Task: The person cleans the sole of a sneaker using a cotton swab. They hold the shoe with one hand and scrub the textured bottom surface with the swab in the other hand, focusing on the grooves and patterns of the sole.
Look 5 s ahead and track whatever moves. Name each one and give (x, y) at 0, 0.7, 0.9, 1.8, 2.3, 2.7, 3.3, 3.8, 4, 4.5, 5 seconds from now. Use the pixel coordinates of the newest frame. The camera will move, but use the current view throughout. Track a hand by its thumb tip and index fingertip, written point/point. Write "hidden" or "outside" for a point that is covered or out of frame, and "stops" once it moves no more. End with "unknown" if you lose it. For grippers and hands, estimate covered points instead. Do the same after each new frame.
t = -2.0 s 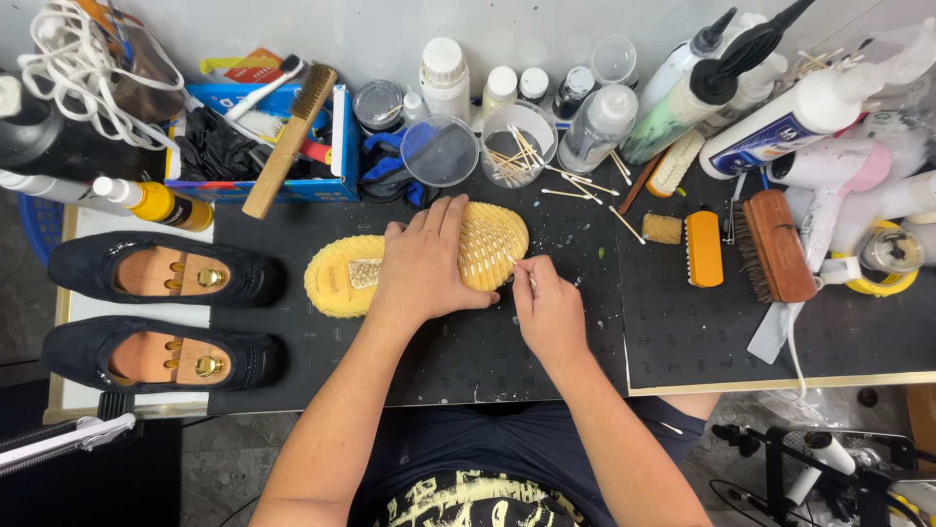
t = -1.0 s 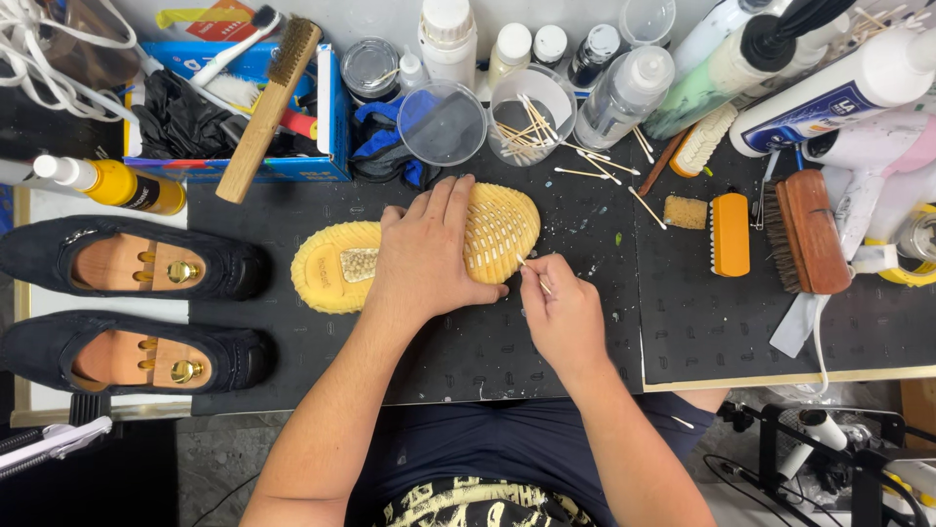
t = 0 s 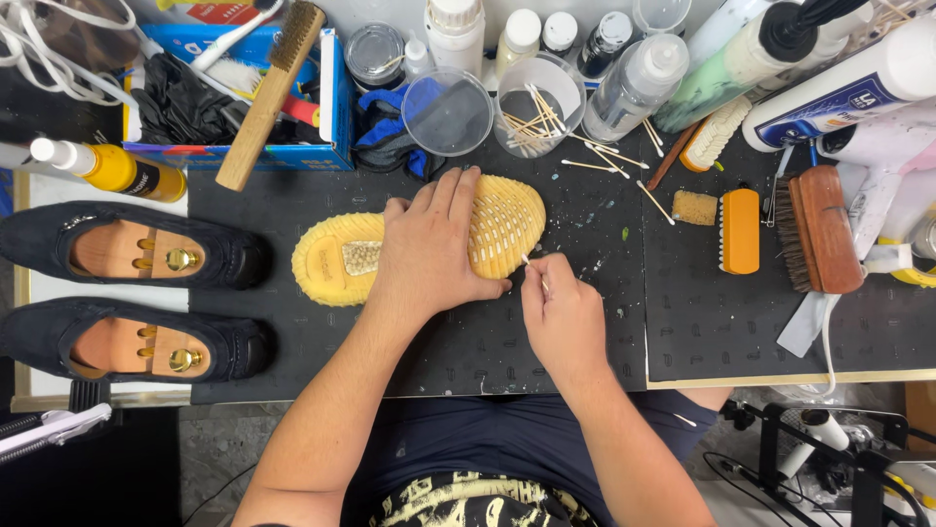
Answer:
wooden cotton swab: (537, 275) (635, 185) (714, 90) (541, 270) (530, 278) (532, 275) (529, 275) (528, 279) (533, 272) (531, 282) (537, 265)
right hand: (530, 266)/(535, 268) (642, 189)/(638, 187) (712, 92)/(710, 96) (533, 268)/(533, 260) (526, 278)/(530, 276) (525, 270)/(531, 274) (525, 272)/(531, 274) (524, 280)/(530, 283) (527, 270)/(533, 276) (525, 278)/(530, 280) (526, 265)/(534, 270)

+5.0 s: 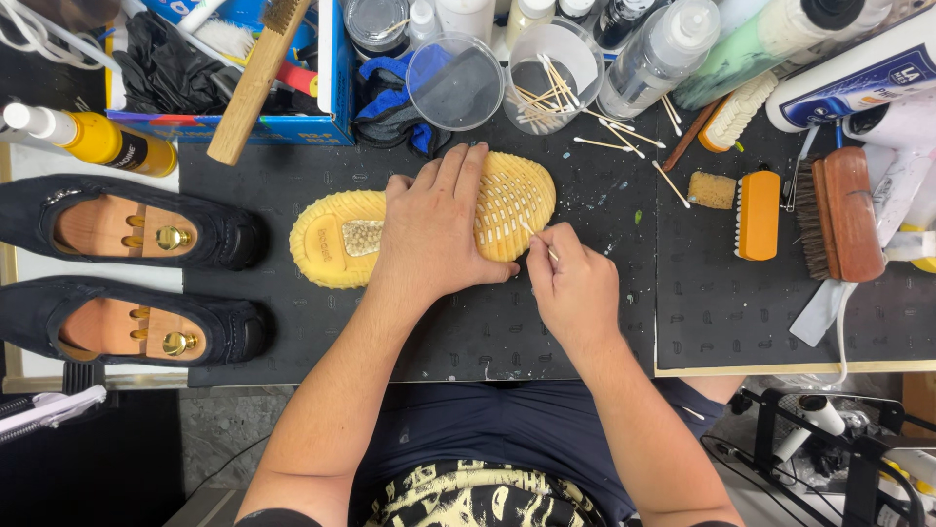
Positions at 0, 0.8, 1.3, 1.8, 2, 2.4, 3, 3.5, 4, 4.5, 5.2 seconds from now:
wooden cotton swab: (546, 246) (534, 271) (542, 259) (541, 265) (542, 258) (540, 265) (539, 264) (543, 258) (542, 269) (532, 270) (533, 263)
right hand: (534, 245)/(542, 251) (530, 269)/(536, 271) (533, 257)/(539, 251) (534, 262)/(539, 254) (534, 256)/(539, 250) (534, 261)/(541, 269) (530, 261)/(540, 269) (530, 256)/(541, 262) (532, 270)/(540, 274) (522, 263)/(534, 269) (524, 261)/(532, 267)

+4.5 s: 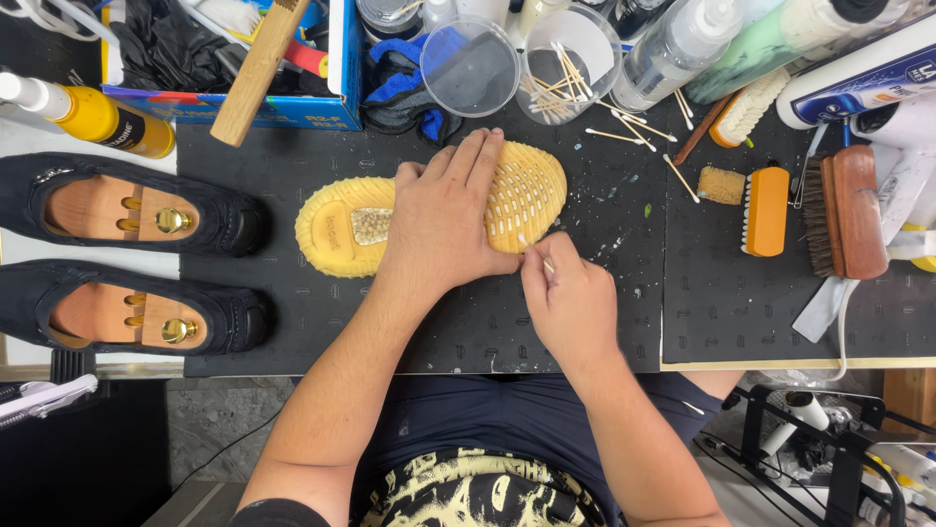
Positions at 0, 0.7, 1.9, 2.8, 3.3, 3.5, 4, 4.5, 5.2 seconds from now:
wooden cotton swab: (538, 256) (539, 249) (575, 131) (567, 140) stops
wooden cotton swab: (616, 136) (616, 136) hidden hidden (632, 137) (655, 140) (644, 72) (787, 19) (575, 230)
left hand: (517, 263)/(490, 128) (516, 261)/(485, 124) (485, 276)/(468, 137) (483, 276)/(463, 135) (483, 275)/(463, 137) (483, 275)/(463, 137) (483, 276)/(465, 139) (489, 278)/(468, 140) (496, 267)/(461, 147)
right hand: (528, 249)/(540, 255) (530, 247)/(537, 253) (577, 138)/(575, 124) (611, 131)/(613, 108) (634, 142)/(635, 134) (653, 131)/(656, 124) (649, 70)/(663, 66) (808, 18)/(823, 48) (592, 246)/(612, 253)

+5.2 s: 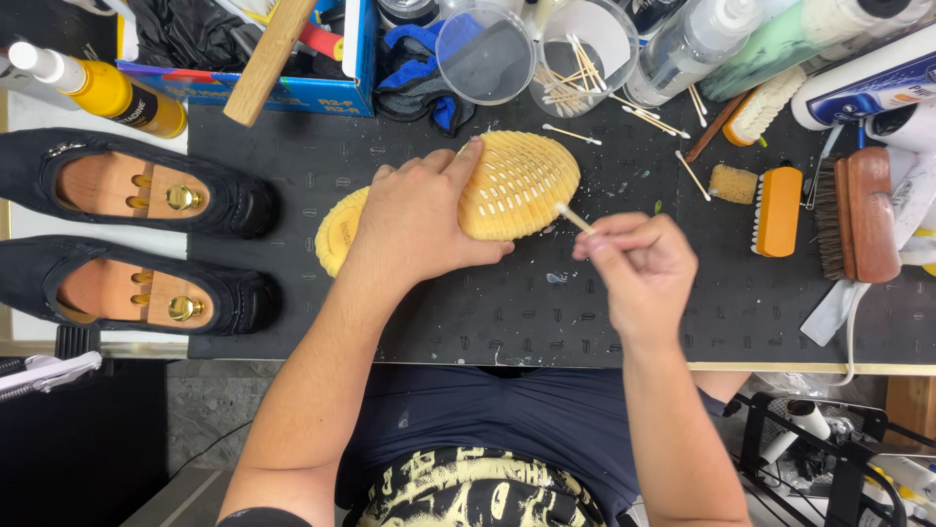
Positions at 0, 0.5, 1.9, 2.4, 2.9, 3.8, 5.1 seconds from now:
wooden cotton swab: (582, 224) (556, 244) (530, 248) (531, 249) (531, 252) (527, 252) (519, 251)
right hand: (598, 240)/(618, 247) (562, 253)/(559, 244) (532, 257)/(536, 257) (530, 251)/(534, 251) (531, 256)/(532, 256) (530, 255)/(531, 257) (519, 255)/(520, 257)

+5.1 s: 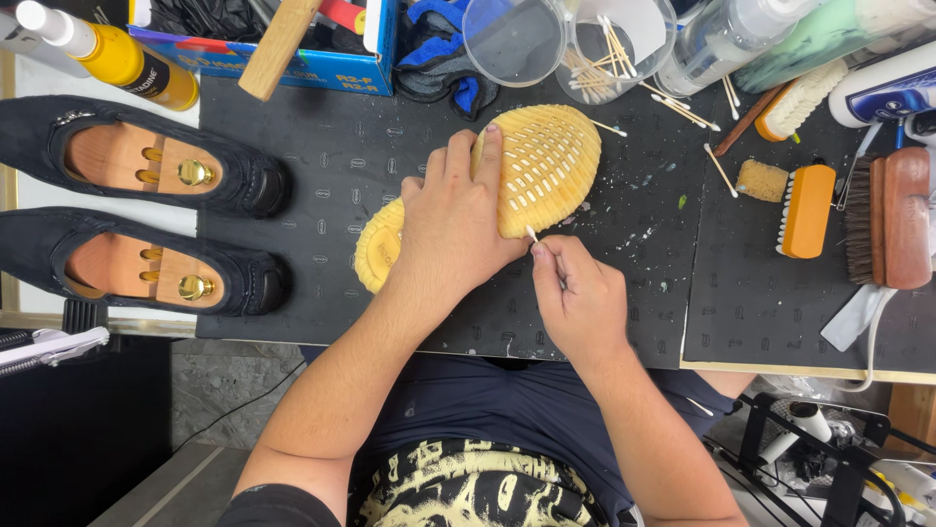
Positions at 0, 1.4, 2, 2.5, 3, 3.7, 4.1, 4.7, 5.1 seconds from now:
wooden cotton swab: (538, 244) (534, 246) (533, 246) (538, 246) (560, 246) (564, 241) (566, 246) (585, 238) (579, 242)
right hand: (538, 249)/(539, 251) (536, 253)/(539, 253) (534, 248)/(537, 252) (539, 247)/(542, 252) (556, 244)/(557, 246) (563, 238)/(563, 240) (565, 244)/(563, 245) (582, 236)/(578, 236) (577, 237)/(573, 241)

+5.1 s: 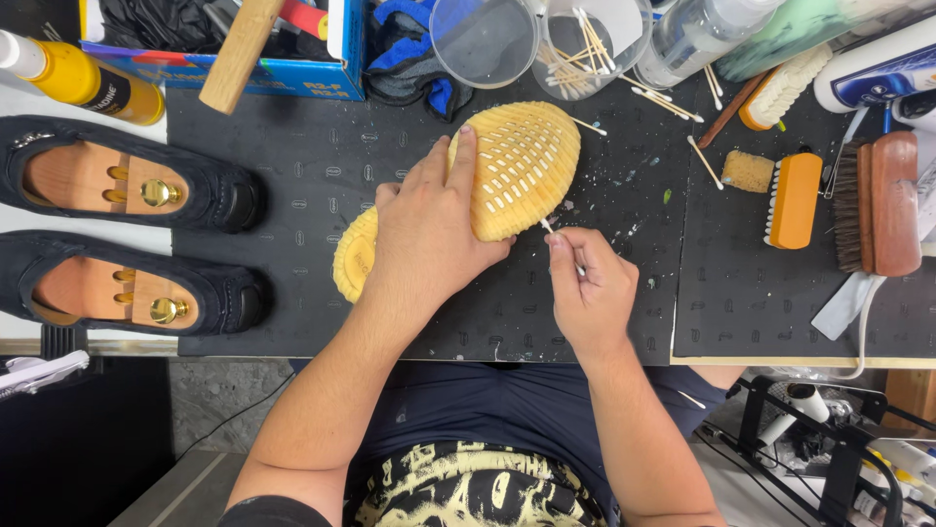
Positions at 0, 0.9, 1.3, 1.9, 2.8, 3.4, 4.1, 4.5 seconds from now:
yellow-soled sneaker: (458, 198) (457, 201) (459, 199) (459, 199) (459, 199) (436, 197) stops
wooden cotton swab: (560, 243) (566, 223) (566, 229) (577, 221) (579, 214) (567, 230) (562, 220) (556, 231)
left hand: (507, 251)/(462, 128) (502, 252)/(463, 130) (504, 253)/(465, 129) (504, 253)/(463, 128) (504, 253)/(463, 131) (491, 250)/(510, 144) (528, 235)/(507, 133) (525, 237)/(507, 133)
right hand: (558, 238)/(554, 242) (562, 219)/(560, 222) (563, 227)/(560, 231) (570, 214)/(568, 219) (572, 210)/(570, 213) (567, 239)/(564, 231) (563, 234)/(560, 232) (555, 241)/(552, 241)

